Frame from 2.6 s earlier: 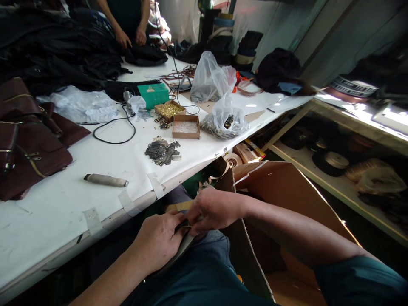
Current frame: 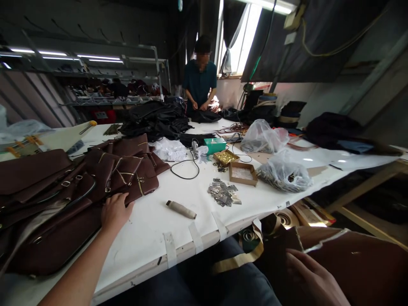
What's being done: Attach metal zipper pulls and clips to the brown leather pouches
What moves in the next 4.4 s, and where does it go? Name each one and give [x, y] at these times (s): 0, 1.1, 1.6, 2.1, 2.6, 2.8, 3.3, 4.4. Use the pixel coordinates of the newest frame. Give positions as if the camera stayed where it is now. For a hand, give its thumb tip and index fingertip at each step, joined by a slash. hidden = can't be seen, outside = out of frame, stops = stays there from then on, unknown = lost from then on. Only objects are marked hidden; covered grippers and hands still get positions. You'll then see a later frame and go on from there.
brown leather pouch: [70, 234] [179, 255] [179, 254] [190, 240] [199, 226] [200, 224] [200, 242] [205, 292]
gold metal clasp: hidden hidden hidden hidden hidden [215, 160] [200, 189] [195, 245]
left hand: [133, 200]/[130, 194] [165, 230]/[162, 223] [174, 235]/[162, 222] unknown

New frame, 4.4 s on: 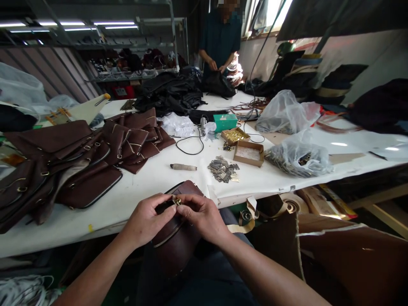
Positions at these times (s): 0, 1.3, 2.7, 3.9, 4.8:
brown leather pouch: [177, 234] [173, 239] [174, 238] [184, 241] [182, 240]
gold metal clasp: [176, 201] [188, 210] [188, 212] [195, 216] [186, 220]
left hand: [177, 205]/[179, 197] [174, 219]/[180, 206] [180, 220]/[189, 210] [186, 222]/[189, 223] [184, 226]/[190, 215]
right hand: [177, 207]/[174, 200] [189, 212]/[189, 215] [190, 214]/[192, 218] [192, 217]/[196, 218] [189, 215]/[190, 206]

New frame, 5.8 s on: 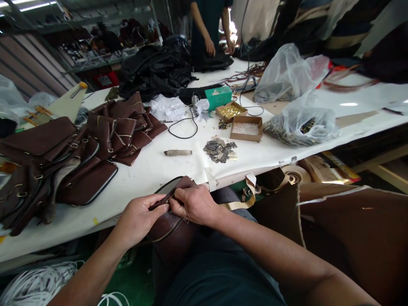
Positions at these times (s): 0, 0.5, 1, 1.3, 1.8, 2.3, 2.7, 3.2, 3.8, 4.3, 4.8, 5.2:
brown leather pouch: [172, 223] [173, 219] [179, 223] [179, 222] [135, 186] [169, 197] [169, 187] [167, 188] [164, 190] stops
small metal backing plate: hidden hidden hidden hidden hidden hidden hidden hidden hidden [207, 136] [182, 190] [184, 192]
left hand: [170, 204]/[173, 195] [169, 202]/[170, 194] [168, 202]/[168, 194] [166, 202]/[165, 195] [147, 213]/[148, 198] [195, 241]/[197, 217] [180, 216]/[186, 201] [184, 204]/[190, 192] [185, 206]/[188, 192] [184, 206]/[185, 192] [184, 206]/[184, 194] [183, 206]/[186, 197]
right hand: [172, 199]/[180, 204] [171, 200]/[180, 205] [170, 199]/[177, 209] [170, 199]/[178, 211] [146, 198]/[154, 193] [193, 195]/[193, 199] [192, 192]/[193, 196] [191, 190]/[195, 196] [212, 139]/[213, 135] [207, 137]/[208, 137] [182, 192]/[185, 189] [186, 192]/[186, 190]

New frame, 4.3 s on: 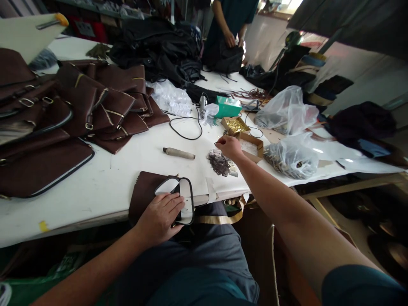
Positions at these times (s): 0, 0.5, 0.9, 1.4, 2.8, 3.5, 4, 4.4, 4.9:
brown leather pouch: [159, 196] [158, 197] [157, 196] [159, 196] [155, 198] [158, 197] [176, 226] [211, 248] [207, 220]
wrapped metal hand tool: [179, 153] [179, 153] [179, 153] [175, 153] [197, 194] [210, 197] [207, 217] [187, 216] [187, 201]
small metal backing plate: [216, 144] [184, 202] [183, 203] [187, 205] [185, 209] [187, 207] [197, 238] hidden hidden
left hand: [181, 220]/[186, 204] [183, 220]/[186, 207] [180, 220]/[186, 210] [181, 221]/[187, 208] [181, 223]/[184, 209] [182, 225]/[184, 210] [195, 253]/[199, 237] [192, 240]/[195, 223] [190, 217]/[188, 217]
right hand: [216, 145]/[217, 145] [185, 204]/[187, 201] [186, 203]/[187, 201] [174, 157]/[173, 147] [199, 182]/[191, 199] [199, 198]/[203, 210] [201, 234]/[200, 232] [200, 228]/[193, 223] [170, 204]/[179, 213]

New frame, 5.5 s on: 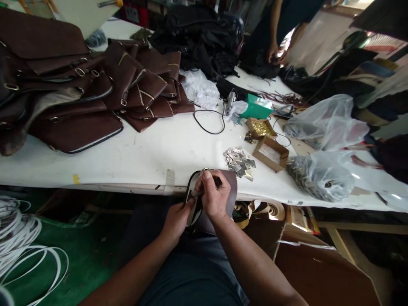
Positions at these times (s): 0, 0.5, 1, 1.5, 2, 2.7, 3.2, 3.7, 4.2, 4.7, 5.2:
brown leather pouch: [214, 204] [216, 202] [215, 202] [215, 206] [215, 207] [217, 208] [218, 208] [219, 211] [207, 222] [210, 237] [214, 240]
wrapped metal hand tool: [210, 184] [216, 174] [210, 178] [209, 178] [210, 181] [210, 183] [211, 185] [219, 150] [194, 165] stops
small metal backing plate: hidden hidden hidden [193, 197] hidden hidden hidden [198, 196] [205, 214] [207, 225] [211, 226]
beige tape backing strip: [244, 221] [244, 221] [244, 221] [244, 221] [244, 221] [244, 221] [244, 221] [244, 221] [244, 221] [244, 221] [246, 230]
left hand: [197, 199]/[195, 209] [199, 194]/[198, 206] [201, 194]/[201, 205] [207, 200]/[202, 204] [204, 195]/[202, 203] [201, 213]/[210, 204] [202, 212]/[211, 206] [199, 221]/[210, 212] [181, 232]/[203, 242] [204, 221]/[201, 215] [209, 224]/[205, 214]
right hand: [205, 172]/[203, 184] [212, 160]/[211, 173] [202, 165]/[204, 177] [201, 169]/[204, 175] [207, 165]/[210, 182] [211, 164]/[212, 181] [205, 171]/[210, 189] [213, 138]/[210, 156] [217, 219]/[212, 211] [267, 218]/[261, 217] [271, 210]/[264, 212]

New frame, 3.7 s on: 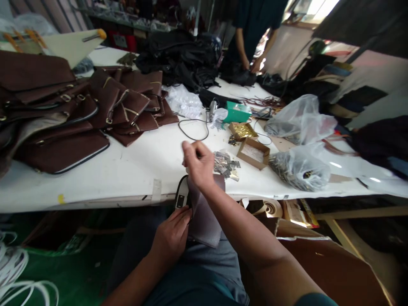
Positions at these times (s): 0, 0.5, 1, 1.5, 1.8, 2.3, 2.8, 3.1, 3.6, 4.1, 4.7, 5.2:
brown leather pouch: [202, 212] [190, 224] [196, 240] [200, 242] [196, 236] [193, 231] [177, 236] [171, 236] [174, 241] [175, 248] [194, 262] [195, 253]
wrapped metal hand tool: [196, 155] [178, 172] stops
small metal backing plate: [181, 201] [187, 217] [192, 228] [195, 229] [191, 224] [193, 218] hidden hidden hidden hidden hidden hidden
beige tape backing strip: [245, 204] [245, 204] [245, 204] [240, 231] [240, 232] [242, 238] [234, 220] stops
small white tape piece: hidden hidden hidden hidden [251, 207] [251, 210] [186, 220] [183, 223] [185, 221] [188, 224] hidden hidden
left hand: [183, 225]/[194, 215] [164, 237]/[186, 244] [188, 224]/[186, 219] [192, 226]/[190, 217] [189, 223]/[188, 214] [192, 216]/[195, 209] [184, 218]/[190, 214] [181, 218]/[187, 214] [191, 228]/[192, 226] [195, 228]/[188, 227] [195, 239]/[189, 243] [195, 240]/[179, 250]
right hand: [180, 145]/[183, 161] [199, 220]/[195, 214] [246, 213]/[242, 213] [253, 206]/[249, 209] [250, 207]/[251, 214] [255, 210]/[253, 217] [192, 220]/[195, 219] [188, 221]/[192, 220] [193, 223]/[192, 220] [196, 226]/[198, 225] [212, 277]/[212, 279] [251, 201]/[249, 210]

